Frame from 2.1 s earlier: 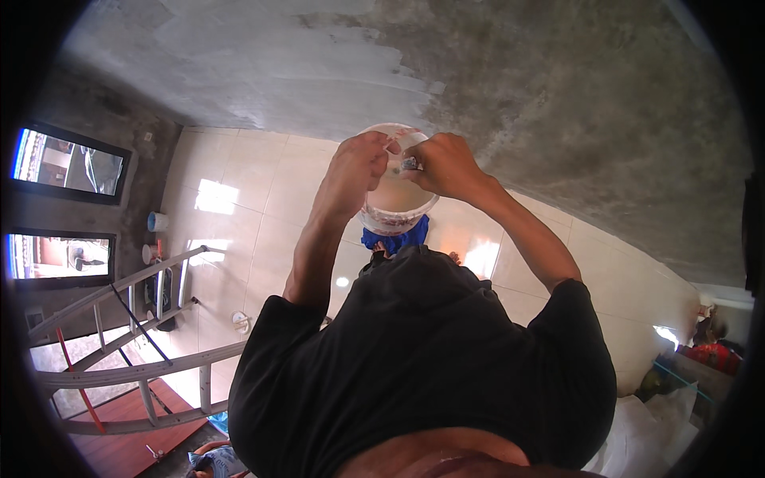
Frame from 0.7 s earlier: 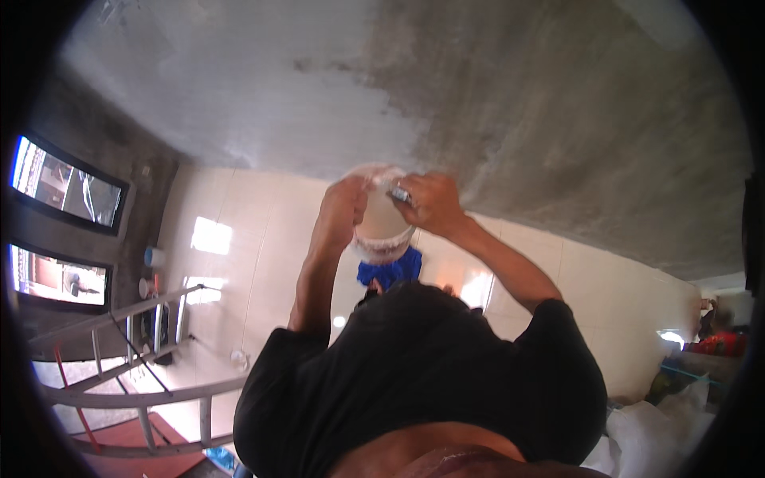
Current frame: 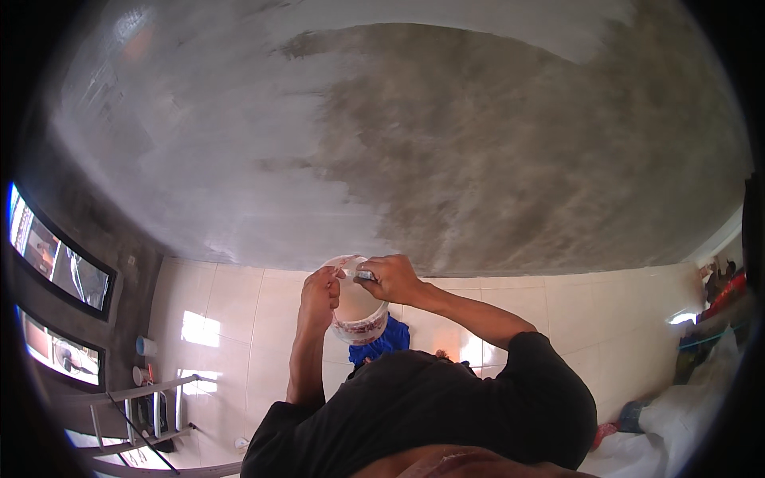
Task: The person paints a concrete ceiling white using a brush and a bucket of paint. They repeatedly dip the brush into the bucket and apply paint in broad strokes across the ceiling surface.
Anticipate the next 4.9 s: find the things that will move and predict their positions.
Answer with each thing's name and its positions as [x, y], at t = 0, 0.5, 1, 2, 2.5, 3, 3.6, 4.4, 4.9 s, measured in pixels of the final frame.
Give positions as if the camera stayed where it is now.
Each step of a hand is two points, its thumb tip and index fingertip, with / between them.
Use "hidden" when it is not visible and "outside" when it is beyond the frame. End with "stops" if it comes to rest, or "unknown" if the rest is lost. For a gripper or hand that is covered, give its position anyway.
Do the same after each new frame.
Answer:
white paint bucket with red print: [356, 306] [361, 300] [361, 304] [354, 301] [334, 300] [329, 307] [318, 314] [328, 314] [304, 327]
wide paintbrush: [359, 275] [366, 284] [369, 273] [366, 275] [463, 78] [576, 95] [343, 57] [453, 72] [308, 66]
left hand: [329, 271]/[340, 277] [336, 266]/[347, 273] [336, 270]/[346, 275] [321, 266]/[330, 272] [302, 271]/[310, 274] [291, 283]/[299, 284] [282, 293]/[290, 295] [293, 299]/[301, 301] [268, 310]/[275, 310]
right hand: [360, 282]/[362, 273] [363, 282]/[366, 280] [369, 281]/[369, 271] [373, 272]/[375, 265] [490, 86]/[489, 87] [585, 97]/[585, 103] [332, 70]/[338, 61] [442, 71]/[453, 72] [307, 70]/[315, 68]

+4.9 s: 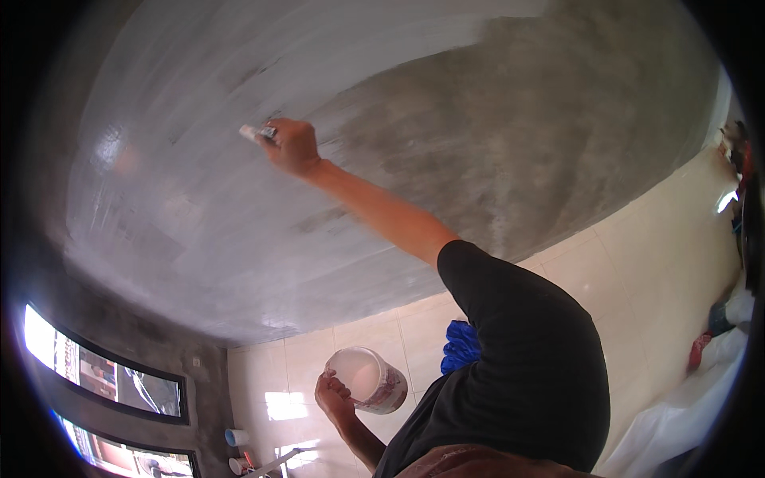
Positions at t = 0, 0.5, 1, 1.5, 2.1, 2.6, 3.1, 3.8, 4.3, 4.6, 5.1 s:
white paint bucket with red print: [367, 380] [358, 371] [364, 361] [362, 365] [385, 363] [376, 353] [386, 352] [419, 354] [413, 350] [407, 346] [406, 355]
wide paintbrush: [259, 134] [493, 35] [403, 37] [508, 20] [408, 47] [390, 241] [396, 318] [419, 325] [414, 322] [410, 309] [400, 326]
left hand: [326, 375]/[333, 373] [310, 369]/[316, 368] [310, 352]/[317, 353] [311, 359]/[318, 360] [340, 359]/[350, 355] [336, 342]/[352, 343] [355, 333]/[373, 333] [386, 326]/[407, 321] [378, 327]/[397, 320] [370, 327]/[389, 324] [366, 331]/[382, 332]
right hand: [260, 137]/[267, 132] [507, 32]/[515, 40] [392, 58]/[395, 47] [521, 19]/[524, 23] [408, 54]/[418, 51] [399, 216]/[400, 211] [402, 324]/[401, 311] [431, 338]/[434, 325] [427, 325]/[417, 317] [414, 320]/[414, 310] [408, 331]/[408, 322]

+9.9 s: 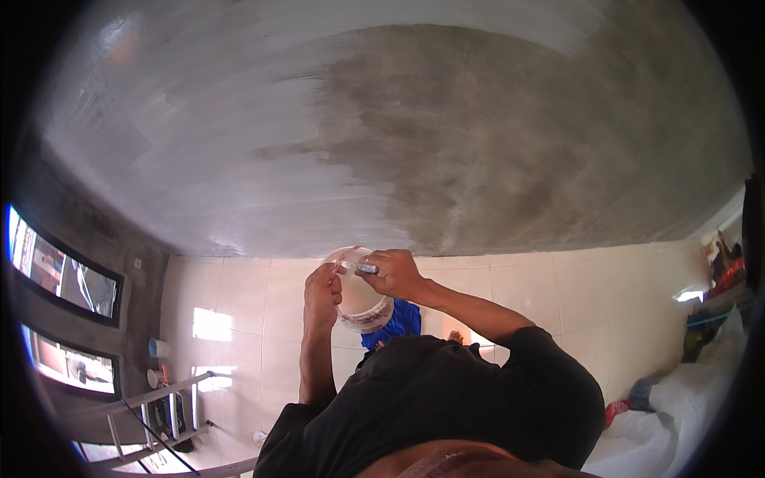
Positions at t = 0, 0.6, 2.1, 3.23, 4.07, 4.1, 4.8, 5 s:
white paint bucket with red print: [361, 294] [364, 290] [355, 294] [341, 293] [315, 298] stops
wide paintbrush: [359, 268] [372, 268] [418, 224] [469, 62] [525, 77] [541, 82] [440, 52] [534, 80]
left hand: [331, 271]/[341, 272] [340, 259]/[354, 263] [322, 273]/[330, 277] [302, 276]/[312, 279] [276, 278]/[284, 281] [276, 276]/[284, 279] [269, 268]/[277, 273] [272, 274]/[280, 277]
right hand: [360, 275]/[362, 264] [375, 262]/[378, 261] [444, 211]/[444, 213] [459, 67]/[468, 72] [537, 81]/[540, 88] [553, 86]/[557, 92] [445, 62]/[451, 62] [544, 89]/[546, 92]

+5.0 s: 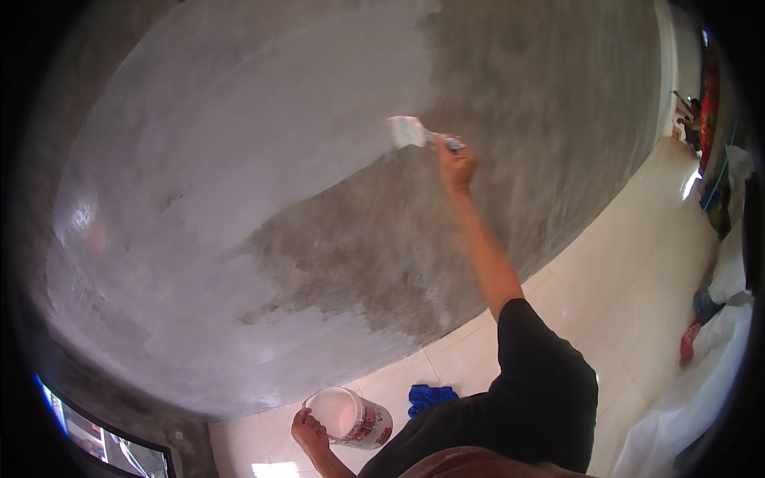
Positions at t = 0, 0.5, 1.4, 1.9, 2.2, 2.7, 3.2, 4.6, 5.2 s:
white paint bucket with red print: [348, 418] [349, 402] [379, 405] [351, 411] [361, 413] [348, 411] [348, 410] [336, 401] [332, 405]
wide paintbrush: [424, 136] [386, 143] [459, 121] [334, 265] [340, 301] [346, 306] [344, 308] [342, 350] [362, 331]
left hand: [300, 412]/[308, 412] [302, 396]/[308, 396] [341, 408]/[354, 404] [323, 405]/[334, 402] [334, 412]/[343, 406] [323, 412]/[331, 405] [322, 411]/[331, 405] [310, 399]/[320, 396] [310, 401]/[321, 398]
right hand: [437, 138]/[440, 138] [378, 162]/[385, 155] [482, 121]/[483, 124] [353, 243]/[353, 246] [354, 276]/[354, 280] [362, 284]/[361, 287] [365, 288]/[363, 291] [343, 326]/[347, 330] [378, 310]/[376, 314]

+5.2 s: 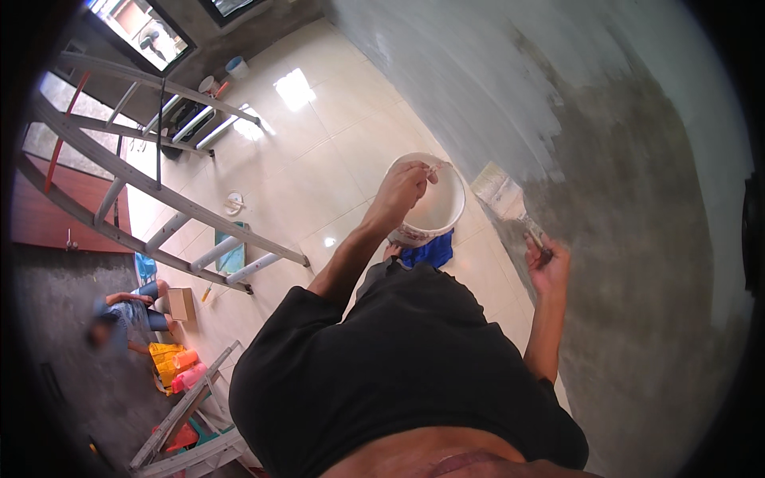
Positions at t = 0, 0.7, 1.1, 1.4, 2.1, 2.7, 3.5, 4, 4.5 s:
white paint bucket with red print: [426, 201] [419, 205] [431, 222] [436, 231] [457, 240] [482, 258] [522, 285] [516, 295] [511, 290]
wide paintbrush: [518, 213] [490, 175] [477, 177] [480, 192] [502, 209] [525, 232] [553, 279] [543, 285] [540, 286]
left hand: [425, 170]/[433, 183] [430, 181]/[435, 193] [445, 218]/[447, 216] [459, 223]/[468, 225] [435, 236]/[443, 236] [344, 277]/[340, 281] [371, 220]/[367, 220] [417, 211]/[416, 210] [430, 200]/[428, 198]
right hand: [545, 236]/[539, 230] [486, 196]/[478, 198] [474, 194]/[462, 195] [479, 204]/[470, 208] [499, 222]/[485, 224] [519, 247]/[509, 248] [539, 286]/[531, 282] [529, 287]/[522, 284] [525, 285]/[518, 282]

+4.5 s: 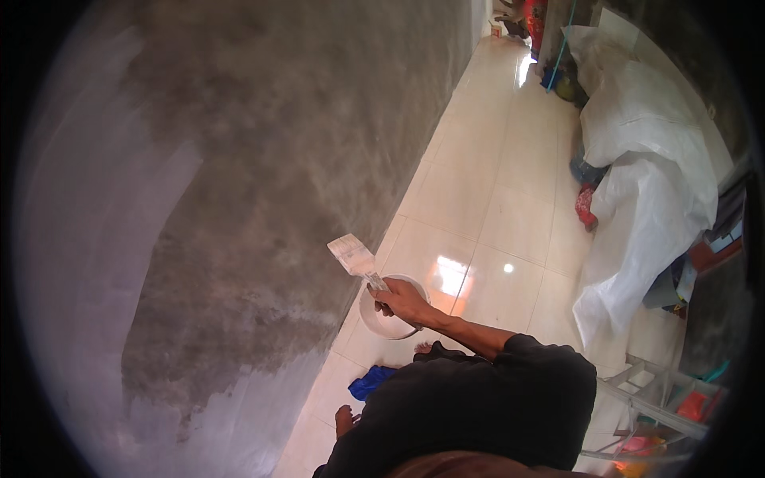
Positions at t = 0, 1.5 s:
white paint bucket with red print: [393, 307] [404, 332]

